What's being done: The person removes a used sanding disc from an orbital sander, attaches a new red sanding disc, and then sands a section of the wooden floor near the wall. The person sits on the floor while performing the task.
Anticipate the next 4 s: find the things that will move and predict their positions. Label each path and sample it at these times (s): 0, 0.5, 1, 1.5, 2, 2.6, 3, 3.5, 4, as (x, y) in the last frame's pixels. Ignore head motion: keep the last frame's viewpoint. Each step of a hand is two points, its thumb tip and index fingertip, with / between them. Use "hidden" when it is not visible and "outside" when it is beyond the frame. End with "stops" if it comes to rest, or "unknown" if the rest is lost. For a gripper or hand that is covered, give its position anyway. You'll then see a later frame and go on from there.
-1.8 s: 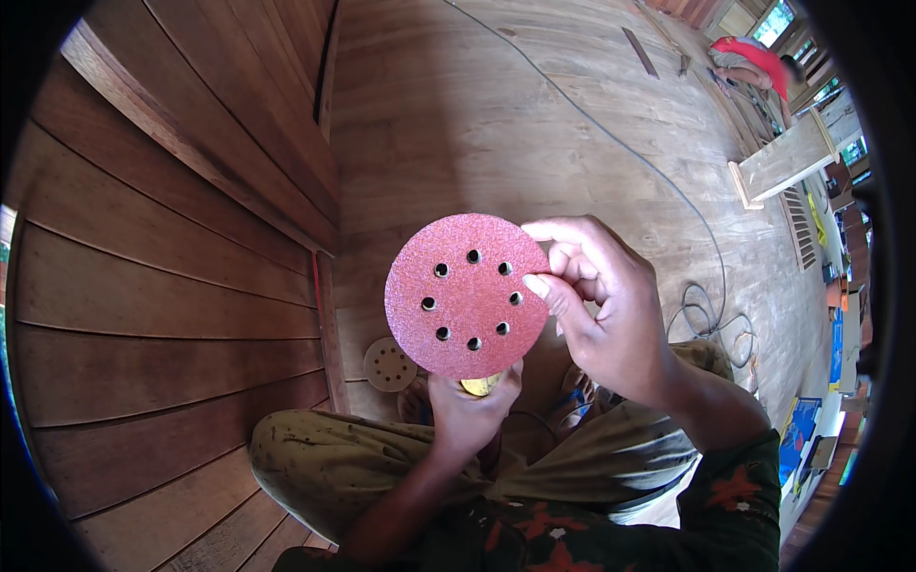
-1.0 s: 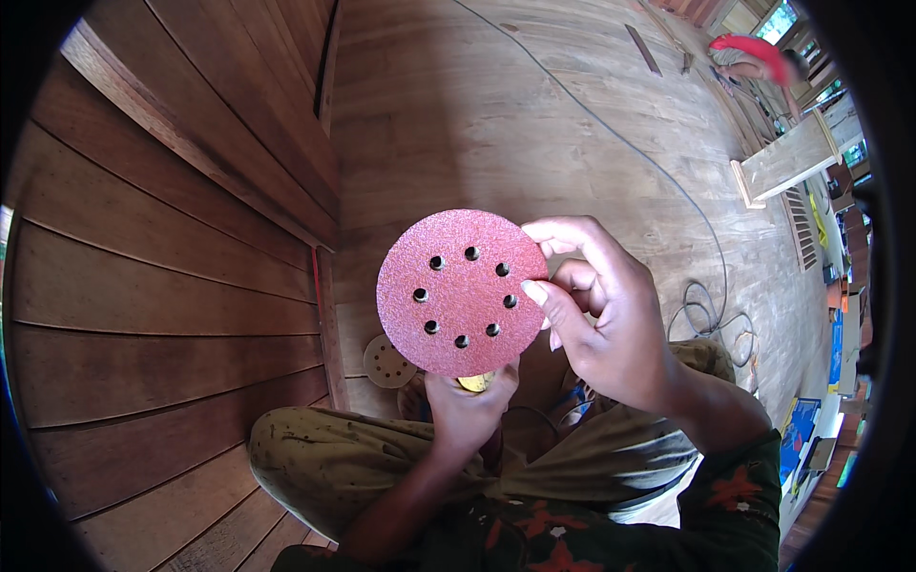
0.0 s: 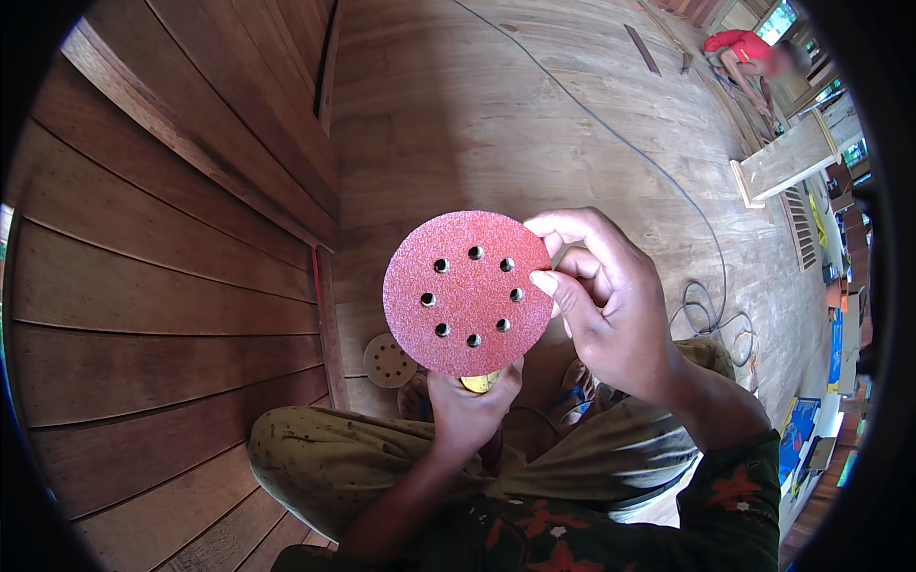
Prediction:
red sanding disc: (468, 295) (469, 292) (483, 278) (466, 281) (445, 285) (480, 274) (499, 298) (457, 264) (395, 257)
yellow and black orbital sander: (477, 382) (478, 382) (486, 360) (492, 350) (482, 354) (483, 356) (491, 382) (473, 346) (469, 258)
left hand: (516, 364)/(508, 345) (520, 357)/(506, 356) (517, 355)/(511, 346) (526, 348)/(516, 349) (518, 351)/(517, 350) (519, 351)/(517, 352) (529, 364)/(527, 354) (510, 348)/(507, 346) (454, 358)/(476, 353)
right hand: (543, 277)/(526, 232) (547, 270)/(518, 220) (487, 349)/(481, 165) (398, 317)/(370, 172) (399, 335)/(373, 236) (494, 228)/(472, 153) (535, 226)/(493, 214) (537, 187)/(496, 180) (528, 215)/(489, 193)

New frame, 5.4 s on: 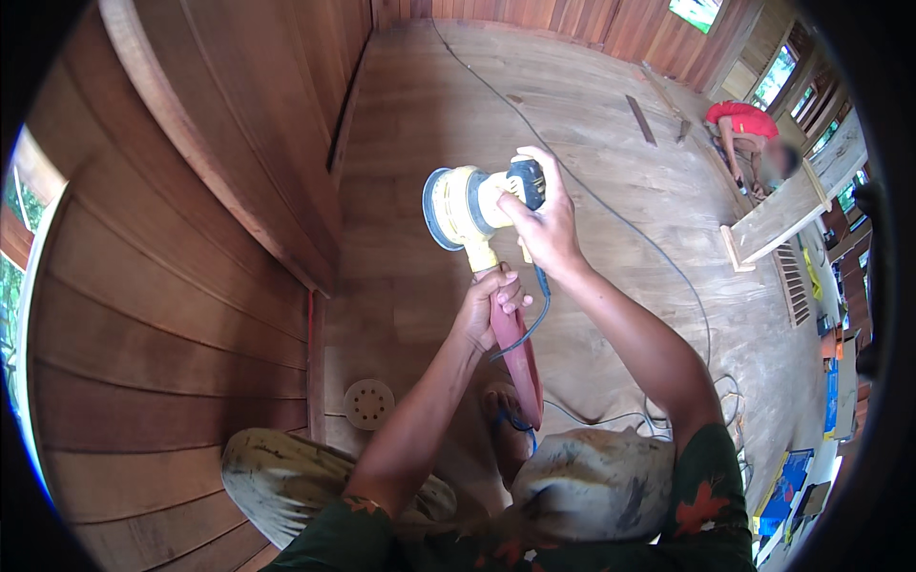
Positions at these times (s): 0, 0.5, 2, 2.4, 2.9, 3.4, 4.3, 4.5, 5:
yellow and black orbital sander: (484, 204) (513, 165) (459, 314) (459, 314) (462, 313) (478, 309) (474, 314) (468, 316) (443, 324)
pink cloth dust bag: (518, 357) (565, 331) (578, 285) stops
left hand: (512, 271)/(507, 279) (544, 273)/(547, 293) (455, 309)/(436, 305) (453, 312)/(434, 308) (451, 308)/(439, 306) (479, 335)/(463, 286) (473, 327)/(458, 296) (468, 327)/(454, 297) (441, 337)/(427, 306)
right hand: (496, 196)/(520, 151) (517, 176)/(525, 125) (466, 340)/(464, 290) (467, 338)/(466, 291) (471, 336)/(466, 291) (513, 323)/(515, 307) (500, 275)/(496, 271) (503, 286)/(498, 283) (487, 293)/(485, 280)

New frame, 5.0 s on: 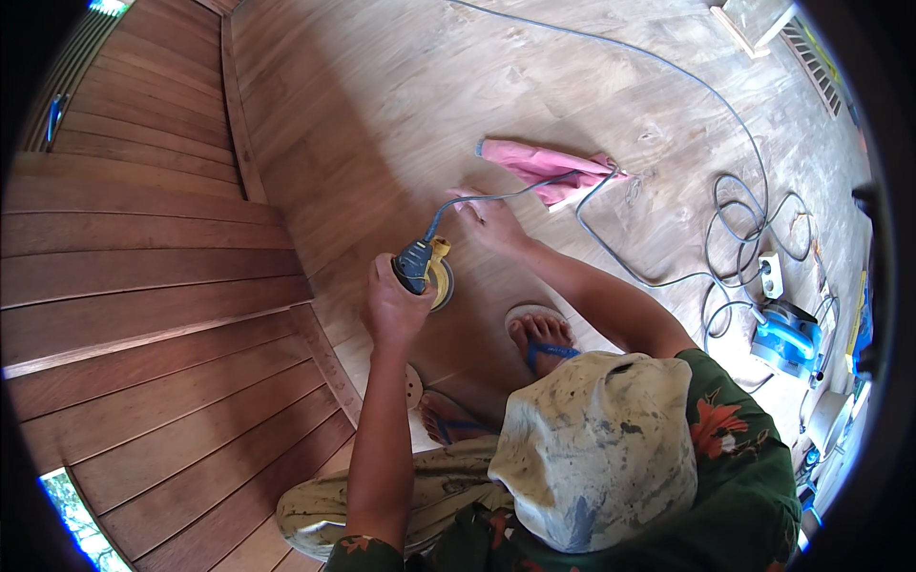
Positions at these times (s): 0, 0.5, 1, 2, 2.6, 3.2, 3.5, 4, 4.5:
yellow and black orbital sander: (422, 270) (392, 287) (381, 297) stops
pink cloth dust bag: (551, 169) (551, 169) (551, 169) (551, 169) (551, 169) (551, 169) (510, 188) (420, 56) (459, 146)
left hand: (428, 285)/(395, 262) (393, 301)/(364, 281) (381, 308)/(354, 289) stops
right hand: (456, 205)/(449, 190) (442, 238)/(434, 215) (442, 257)/(433, 232) (411, 240)/(404, 216) (437, 233)/(425, 215) (469, 200)/(471, 192) (474, 175)/(475, 149) (427, 62)/(427, 36) (374, 140)/(376, 117)

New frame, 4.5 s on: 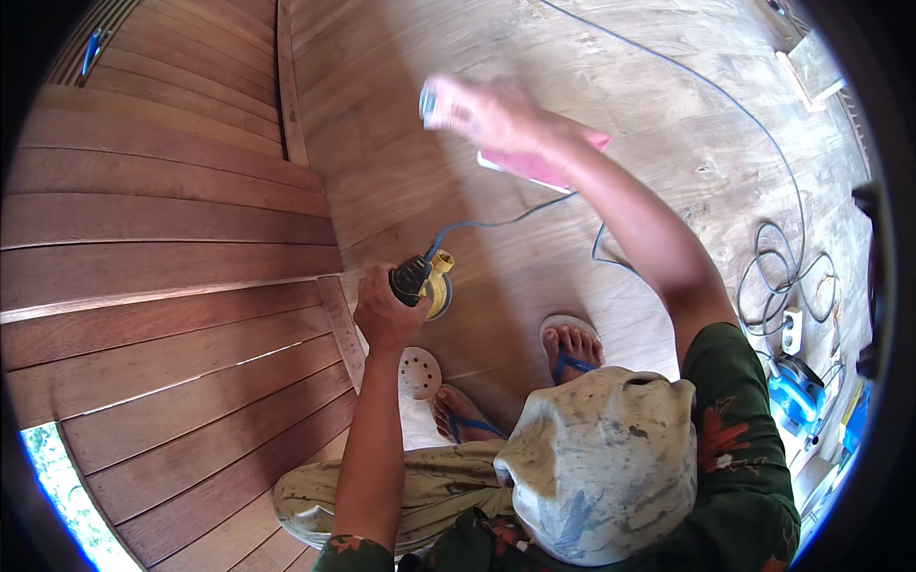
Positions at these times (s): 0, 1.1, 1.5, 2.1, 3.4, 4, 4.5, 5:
yellow and black orbital sander: (421, 283) (427, 285) (422, 286) (429, 290) (426, 275) (440, 270) (451, 265) (444, 261)
worn sanding disc: (417, 373) (417, 373) (417, 373) (417, 373) (328, 327) (233, 470) hidden hidden
pink cloth dust bag: (544, 150) (550, 189) (545, 193) (535, 209) (536, 211) (555, 209) (573, 208) (567, 201)
left hand: (418, 294)/(395, 272) (428, 299)/(407, 272) (424, 300)/(404, 272) (431, 302)/(407, 274) (345, 344)/(342, 331) (266, 456)/(255, 471) (113, 512)/(83, 502) (128, 439)/(95, 429)
right hand: (437, 122)/(442, 99) (472, 276)/(472, 265) (467, 277)/(466, 267) (487, 284)/(485, 266) (422, 290)/(398, 274) (430, 285)/(406, 255) (444, 275)/(419, 243) (435, 277)/(411, 246)

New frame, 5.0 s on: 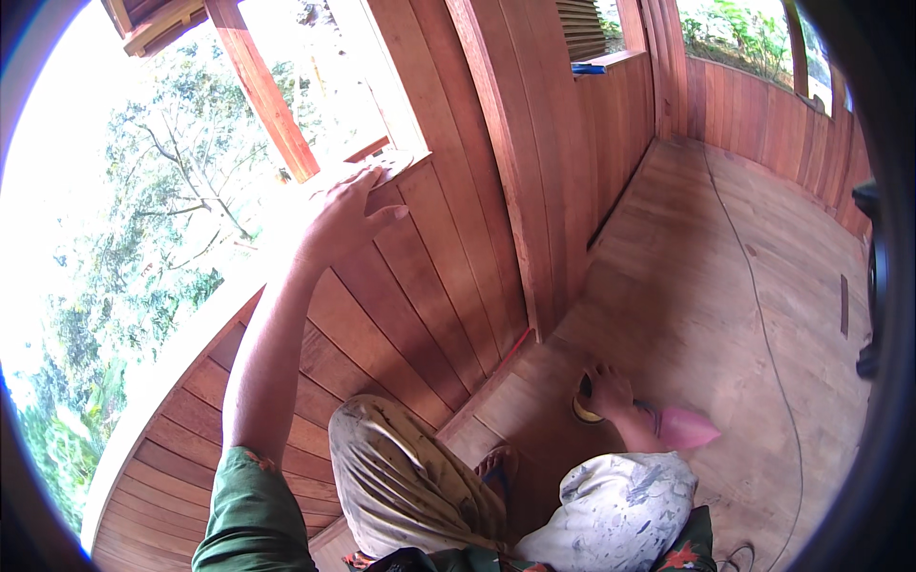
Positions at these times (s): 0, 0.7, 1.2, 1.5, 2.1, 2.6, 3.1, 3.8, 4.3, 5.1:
yellow and black orbital sander: (591, 396) (572, 393) (576, 341) (575, 328) (584, 351) (556, 388) (575, 365) (579, 370) (545, 414) (580, 364)
pink cloth dust bag: (683, 428) (669, 425) (639, 395) (637, 385) (642, 402) (650, 403) (673, 390) (678, 391) (643, 412) (679, 383)
left hand: (406, 208)/(376, 165) (434, 370)/(439, 357) (436, 402)/(441, 381) (436, 399)/(439, 380) (433, 431)/(452, 394) (432, 431)/(450, 395) (430, 423)/(446, 391) (426, 427)/(444, 394) (431, 424)/(446, 391) (435, 414)/(446, 387)
right hand: (578, 398)/(587, 369) (564, 395)/(567, 368) (574, 339)/(573, 315) (573, 326)/(572, 302) (583, 351)/(582, 326) (556, 399)/(549, 369) (575, 370)/(570, 344) (579, 371)/(576, 348) (541, 427)/(534, 406) (579, 364)/(575, 340)

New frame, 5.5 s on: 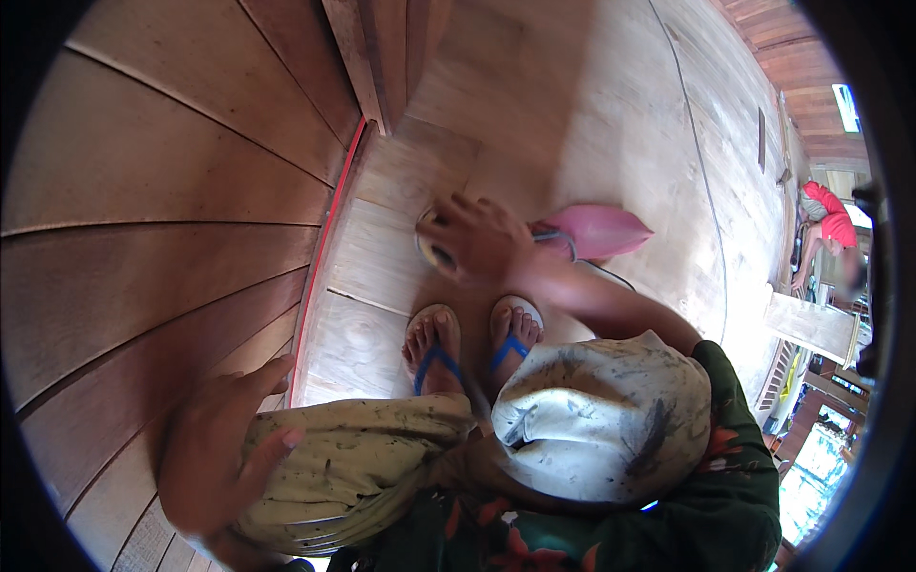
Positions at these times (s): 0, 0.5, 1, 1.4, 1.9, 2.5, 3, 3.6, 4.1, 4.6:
yellow and black orbital sander: (447, 243) (494, 126) (444, 248) (493, 118) (460, 188) (463, 120) (476, 115) (473, 122) (447, 107) (443, 104)
pink cloth dust bag: (598, 232) (657, 202) (597, 225) (638, 165) (611, 172) (609, 131) (622, 128) (620, 136) (603, 116) (603, 114)
left hand: (297, 434)/(283, 357) (298, 431)/(283, 357) (290, 430)/(273, 357) (290, 425)/(272, 356) (290, 427)/(271, 356) (286, 460)/(292, 378) (299, 478)/(291, 386) (312, 478)/(297, 389) (324, 494)/(299, 394) (325, 497)/(300, 396)
right hand: (440, 261)/(423, 230) (486, 118)/(482, 85) (437, 267)/(423, 238) (482, 115)/(477, 78) (447, 199)/(448, 167) (449, 116)/(449, 87) (464, 111)/(463, 79) (462, 117)/(465, 87) (433, 103)/(434, 72) (428, 103)/(426, 67)

